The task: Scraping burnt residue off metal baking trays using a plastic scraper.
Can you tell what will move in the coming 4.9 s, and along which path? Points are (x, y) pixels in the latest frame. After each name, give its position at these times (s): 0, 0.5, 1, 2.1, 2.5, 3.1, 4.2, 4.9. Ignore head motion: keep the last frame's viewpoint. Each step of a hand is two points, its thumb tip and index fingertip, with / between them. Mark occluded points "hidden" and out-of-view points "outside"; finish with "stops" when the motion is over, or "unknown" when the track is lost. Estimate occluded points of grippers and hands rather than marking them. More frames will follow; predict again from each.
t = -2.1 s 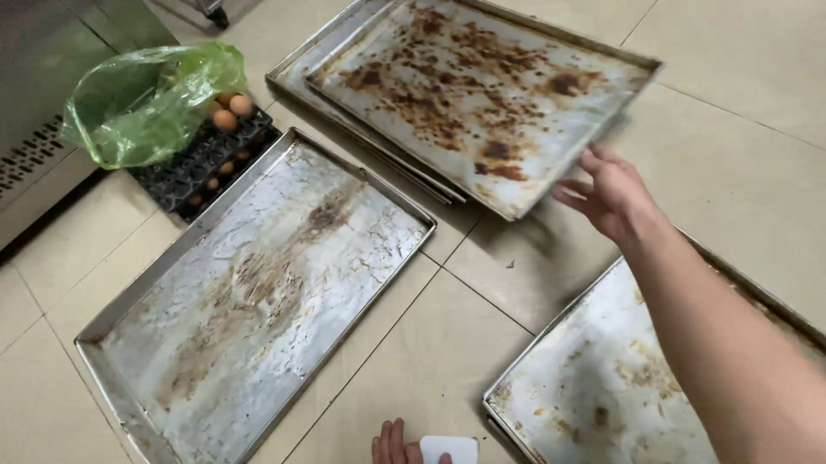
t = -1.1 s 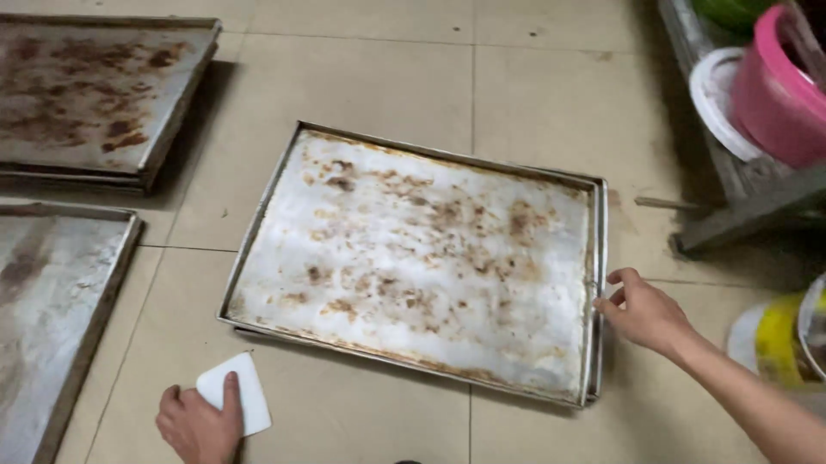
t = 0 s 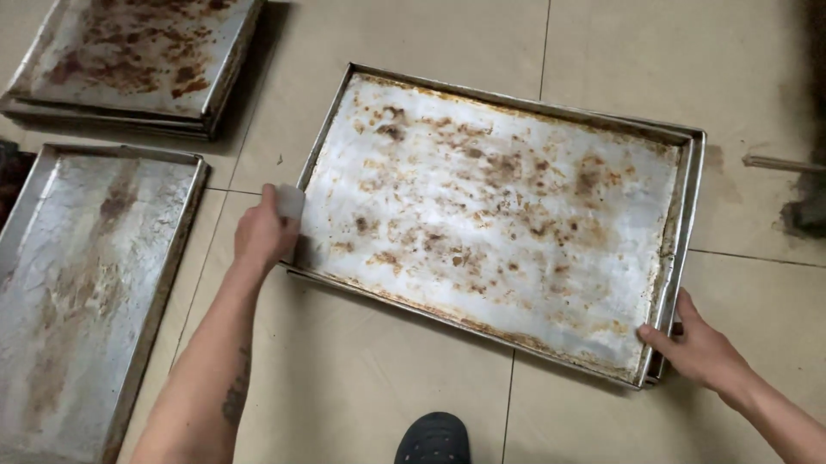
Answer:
white plastic scraper: (289, 206) (494, 259) (398, 208) (473, 270) (478, 273) (446, 249) (319, 215) (379, 211)
lightly stained silver baking tray: (488, 219) (479, 215) (479, 217) (467, 221) (463, 222) (461, 214) (468, 218) (470, 221)
left hand: (290, 220)/(273, 196) (491, 277)/(496, 252) (398, 220)/(392, 201) (462, 272)/(468, 263) (464, 278)/(471, 267) (429, 263)/(440, 251) (327, 221)/(303, 194) (387, 217)/(376, 187)
right hand: (637, 328)/(672, 285) (638, 329)/(675, 284) (637, 326)/(668, 282) (638, 332)/(677, 287) (636, 333)/(677, 287) (636, 331)/(678, 286) (634, 330)/(675, 286) (657, 286)/(684, 270)

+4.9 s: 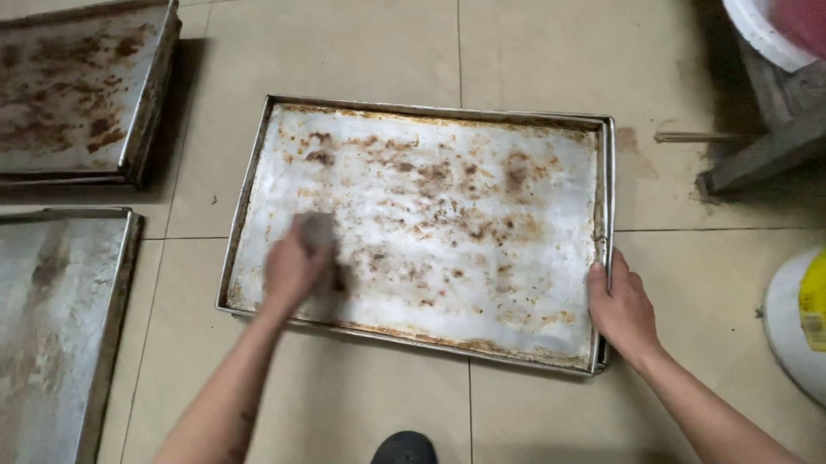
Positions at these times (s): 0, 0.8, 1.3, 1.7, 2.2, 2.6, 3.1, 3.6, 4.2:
white plastic scraper: (318, 241) (247, 258) (466, 252) (302, 189) (281, 172) (459, 178) (268, 138) (483, 175) (443, 155)
left hand: (326, 246)/(311, 217) (253, 254)/(233, 233) (456, 271)/(463, 237) (311, 193)/(299, 177) (290, 174)/(275, 155) (452, 194)/(460, 173) (270, 127)/(256, 115) (477, 192)/(481, 168) (441, 138)/(418, 130)

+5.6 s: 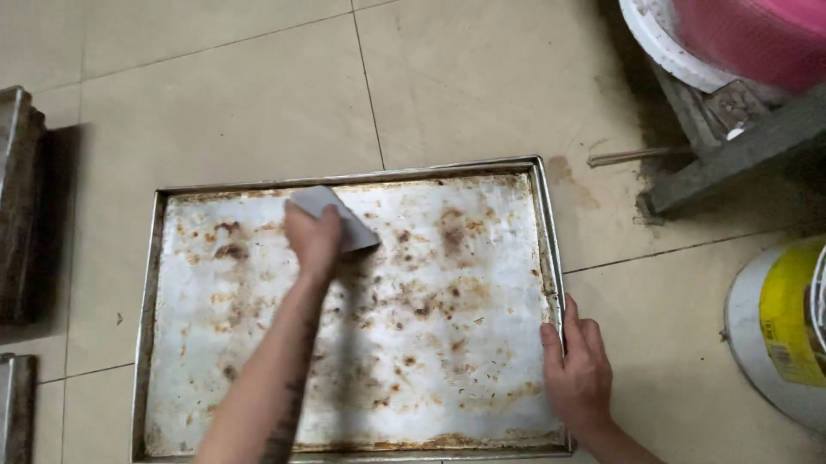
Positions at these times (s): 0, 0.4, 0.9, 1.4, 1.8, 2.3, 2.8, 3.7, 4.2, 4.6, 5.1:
white plastic scraper: (338, 219) (472, 206) (526, 176) (507, 265) (513, 279) (527, 204) (322, 220) (508, 211) (695, 262) outside outside
lightly stained silver baking tray: (351, 316) (389, 307) (460, 269) (468, 312) (477, 307) (508, 290) (493, 310) (495, 314) (481, 412) outside outside
left hand: (331, 206)/(313, 199) (480, 196)/(458, 171) (495, 183)/(509, 166) (482, 257)/(501, 252) (494, 280)/(497, 271) (514, 216)/(510, 202) (315, 204)/(275, 181) (508, 194)/(495, 170) (684, 267)/(688, 175) unknown
right hand: (549, 330)/(570, 297) (548, 330)/(571, 297) (548, 327)/(570, 294) (560, 330)/(572, 299) (561, 329)/(572, 299) (561, 332)/(574, 302) (556, 332)/(572, 301) (562, 329)/(572, 299) (575, 343)/(574, 318) (623, 391)/(606, 384) outside

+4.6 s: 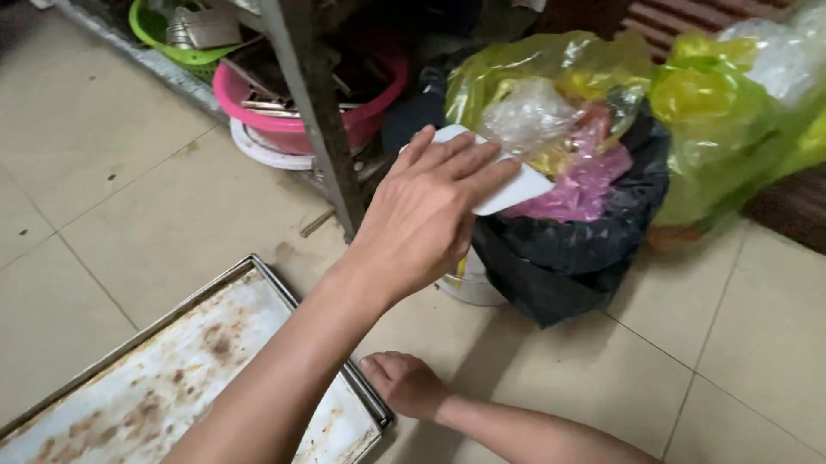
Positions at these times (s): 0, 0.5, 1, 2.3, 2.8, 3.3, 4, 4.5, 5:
white plastic scraper: (493, 174) (477, 173) (473, 184) (501, 265) (415, 172) (324, 328) outside outside (293, 402)
lightly stained silver baking tray: (181, 406) (181, 406) (181, 406) (181, 406) (181, 406) (181, 406) outside outside outside
white and yellow bucket with black trash bag: (536, 193) (536, 193) (515, 189) (487, 183) stops
left hand: (460, 214)/(517, 160) (460, 217)/(506, 150) (454, 231)/(502, 161) (487, 294)/(537, 265) (401, 141)/(360, 136) (325, 303)/(294, 272) outside outside (284, 420)/(286, 385)
right hand: (370, 364)/(370, 368) (451, 356)/(438, 355) (560, 255)/(538, 247) (381, 363)/(375, 366) (377, 374)/(370, 375) (357, 387)/(362, 373) (367, 396)/(345, 362) (362, 398)/(347, 365) (361, 400)/(345, 366)

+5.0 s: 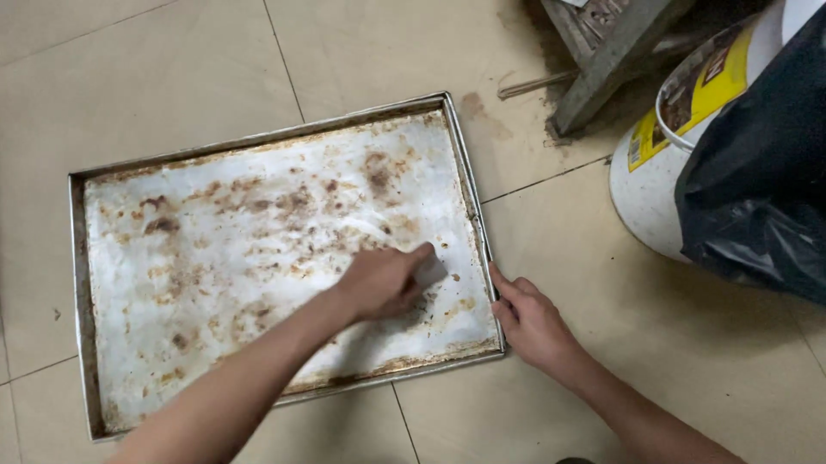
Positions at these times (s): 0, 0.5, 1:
white plastic scraper: (426, 271) (458, 245) (250, 262)
lightly stained silver baking tray: (284, 260) (363, 229) (384, 352)
left hand: (414, 283)/(424, 250) (450, 256)/(453, 239) (256, 248)/(234, 226)

